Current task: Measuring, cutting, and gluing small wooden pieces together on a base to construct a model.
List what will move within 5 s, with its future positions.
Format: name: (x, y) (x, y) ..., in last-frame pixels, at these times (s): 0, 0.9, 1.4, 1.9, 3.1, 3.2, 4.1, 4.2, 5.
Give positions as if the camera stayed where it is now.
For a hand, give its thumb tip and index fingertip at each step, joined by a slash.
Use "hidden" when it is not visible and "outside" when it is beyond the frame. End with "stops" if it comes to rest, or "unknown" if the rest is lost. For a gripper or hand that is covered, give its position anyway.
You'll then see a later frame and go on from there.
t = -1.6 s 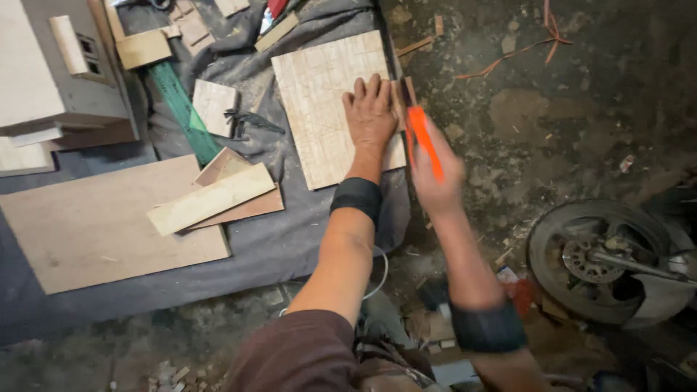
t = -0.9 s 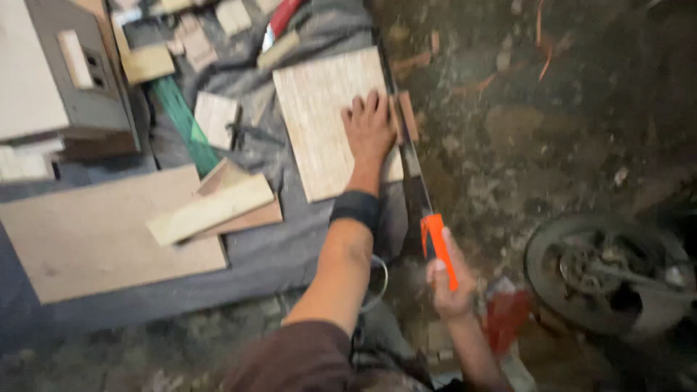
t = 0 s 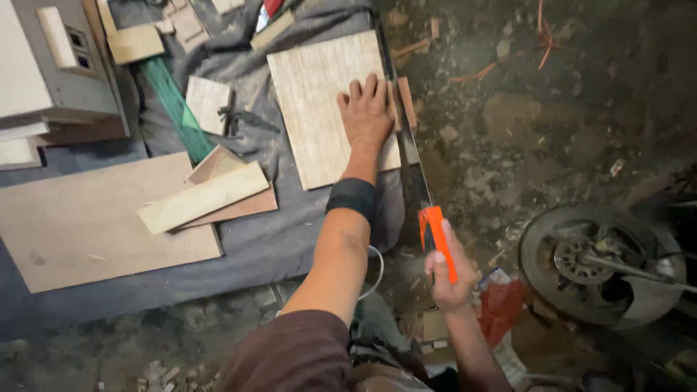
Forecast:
hand saw with orange handle: (420, 187) (415, 129) (407, 137) (413, 176) (422, 192) (415, 172) (404, 123) (406, 112) (412, 154)
small reddish-brown plywood piece: (394, 105) (391, 102) (391, 109) (389, 113) (389, 112) (389, 121) (390, 111) (391, 107) (389, 113)
left hand: (385, 100)/(379, 91) (381, 104)/(377, 90) (386, 103)/(381, 89) (385, 104)/(379, 94) (381, 108)/(377, 93) (381, 114)/(379, 96) (380, 104)/(377, 88) stops
right hand: (439, 251)/(442, 220) (431, 187)/(434, 156) (415, 194)/(421, 164) (428, 230)/(434, 199) (438, 249)/(440, 217) (435, 229)/(437, 199) (418, 181)/(422, 155) (414, 158)/(420, 133) (424, 208)/(426, 177)

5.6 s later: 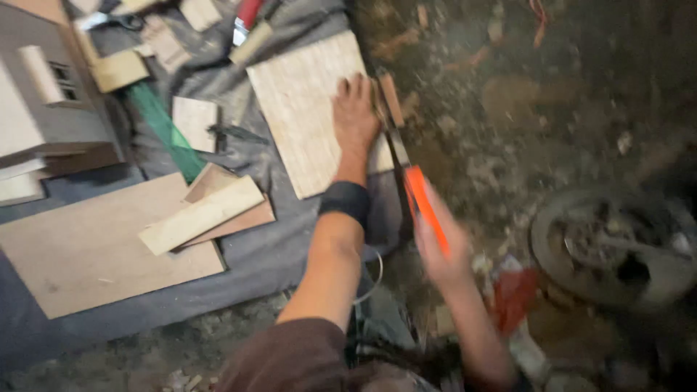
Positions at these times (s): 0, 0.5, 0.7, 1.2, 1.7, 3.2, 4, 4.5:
hand saw with orange handle: (405, 158) (417, 183) (398, 113) (402, 118) (393, 114) (417, 186) (409, 168) (424, 180)
right hand: (426, 221)/(427, 188) (434, 240)/(436, 208) (407, 161)/(412, 129) (417, 176)/(420, 141) (409, 168)/(413, 138) (439, 248)/(439, 216) (436, 228)/(434, 194) (448, 240)/(448, 205)

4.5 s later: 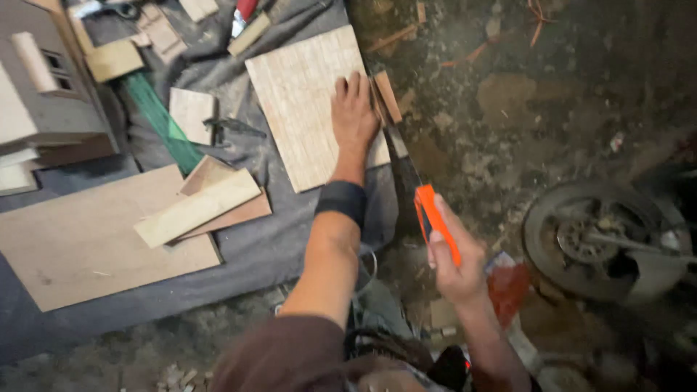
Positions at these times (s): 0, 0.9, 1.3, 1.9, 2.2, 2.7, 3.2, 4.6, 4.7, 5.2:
hand saw with orange handle: (414, 175) (391, 124) (393, 120) (421, 204) (402, 154) (415, 192) (416, 179) (403, 142) (409, 162) (442, 164)
small reddish-brown plywood piece: (377, 99) (378, 101) (378, 103) (385, 122) (379, 108) (378, 114) (381, 108) (372, 109) (372, 116) (366, 115)
left hand: (373, 101)/(368, 87) (378, 108)/(372, 94) (377, 109)/(373, 95) (379, 110)/(372, 94) (377, 116)/(369, 93) (372, 106)/(369, 92) (378, 120)/(373, 100) (372, 106)/(366, 92) (371, 104)/(364, 92) (374, 118)/(359, 83)
right hand: (438, 234)/(438, 200) (405, 182)/(408, 154) (408, 171)/(406, 147) (441, 251)/(441, 219) (418, 205)/(417, 178) (434, 239)/(431, 204) (442, 228)/(438, 194) (422, 189)/(416, 163) (435, 202)/(431, 173) (468, 233)/(479, 199)

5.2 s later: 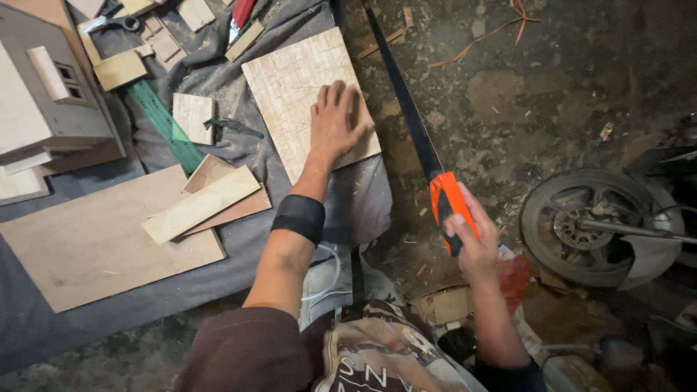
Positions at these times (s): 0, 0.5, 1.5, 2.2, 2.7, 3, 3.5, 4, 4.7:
hand saw with orange handle: (427, 152) (397, 150) (401, 218) (464, 300) (452, 146) (373, 77) outside outside outside
small reddish-brown plywood piece: (355, 112) (362, 130) (363, 137) (366, 137) (357, 145) (312, 140) (338, 191) (352, 190) (329, 152)
left hand: (363, 115)/(346, 82) (363, 157)/(356, 118) (357, 157)/(358, 123) (355, 158)/(356, 121) (359, 156)/(360, 143) (324, 146)/(301, 117) (328, 180)/(312, 174) (346, 183)/(327, 177) (317, 154)/(303, 159)
right hand: (454, 215)/(463, 184) (414, 196)/(417, 172) (420, 263)/(422, 240) (492, 362)/(493, 335) (489, 218)/(496, 186) (428, 124)/(426, 92) outside outside outside

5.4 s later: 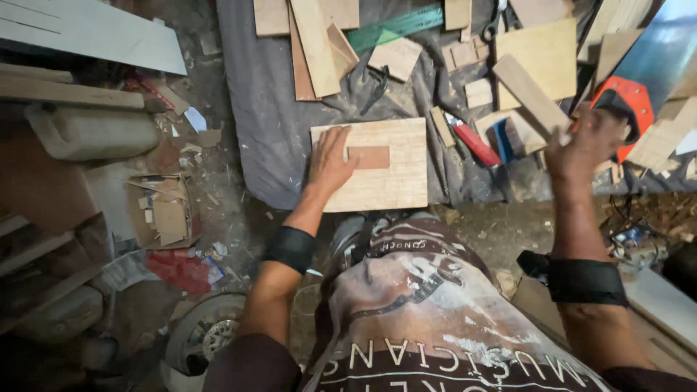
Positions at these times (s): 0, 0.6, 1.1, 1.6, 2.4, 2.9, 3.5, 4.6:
hand saw with orange handle: (645, 74) (628, 98) stops
small reddish-brown plywood piece: (368, 158) (362, 159) (367, 161) (512, 164) (497, 155) (391, 162) (394, 184) (380, 171)
blue-backed sandpaper piece: (507, 137) (507, 137) (507, 137) (507, 137) (438, 109) (373, 144) (361, 162) (377, 154)
left hand: (359, 157)/(349, 127) (348, 177)/(346, 149) (363, 171)/(358, 150) (443, 148)/(446, 141) (431, 118)/(444, 101) (371, 164)/(367, 134) (367, 177)/(367, 174) (364, 176)/(373, 152)
right hand: (558, 136)/(580, 113) (378, 176)/(383, 136) (380, 174)/(373, 153) (515, 169)/(508, 160) (493, 167)/(523, 126) (391, 169)/(413, 141) (393, 191)/(414, 165) (373, 182)/(386, 155)

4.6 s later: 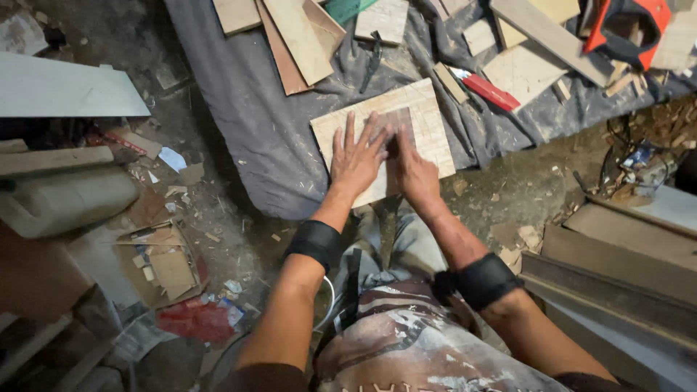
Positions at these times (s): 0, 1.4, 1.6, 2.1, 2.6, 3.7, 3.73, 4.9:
small reddish-brown plywood piece: (401, 147) (396, 144) (401, 138) (406, 124) (403, 124) (400, 146) (400, 142) (397, 137)
right hand: (395, 162)/(405, 127) (398, 155)/(409, 116) (401, 146)/(412, 110) (400, 126)/(417, 91) (399, 123)/(420, 87) (399, 152)/(407, 135) (396, 144)/(405, 127) (401, 140)/(411, 122)

